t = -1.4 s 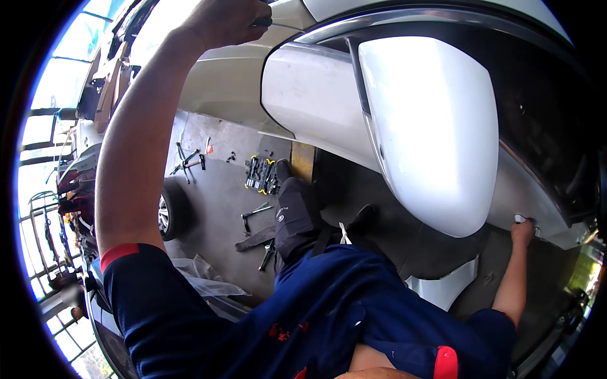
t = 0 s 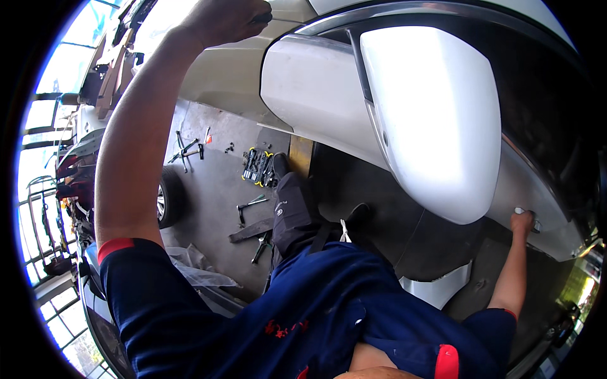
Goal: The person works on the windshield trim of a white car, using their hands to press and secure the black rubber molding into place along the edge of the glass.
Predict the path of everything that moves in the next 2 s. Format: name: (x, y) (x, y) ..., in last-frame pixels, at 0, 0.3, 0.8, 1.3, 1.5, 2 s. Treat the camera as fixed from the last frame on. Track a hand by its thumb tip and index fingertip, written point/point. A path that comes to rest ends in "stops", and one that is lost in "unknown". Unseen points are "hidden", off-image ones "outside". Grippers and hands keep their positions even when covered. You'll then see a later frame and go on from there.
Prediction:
flathead screwdriver with dark handle: (263, 17) (259, 17) (259, 20) (270, 26) (271, 31) (198, 100)
white car door with side mirror: (429, 125) (423, 127) (429, 127) (424, 126) (426, 133) (436, 148)
left hand: (260, 22)/(251, 21) (258, 20)/(248, 20) (257, 23)/(254, 17) (267, 28)/(261, 22) (263, 35)/(256, 32) (217, 107)/(219, 118)
right hand: (518, 214)/(523, 213) (515, 221)/(520, 217) (519, 212)/(522, 212) (515, 219)/(520, 214) (512, 229)/(518, 224) (509, 235)/(516, 232)

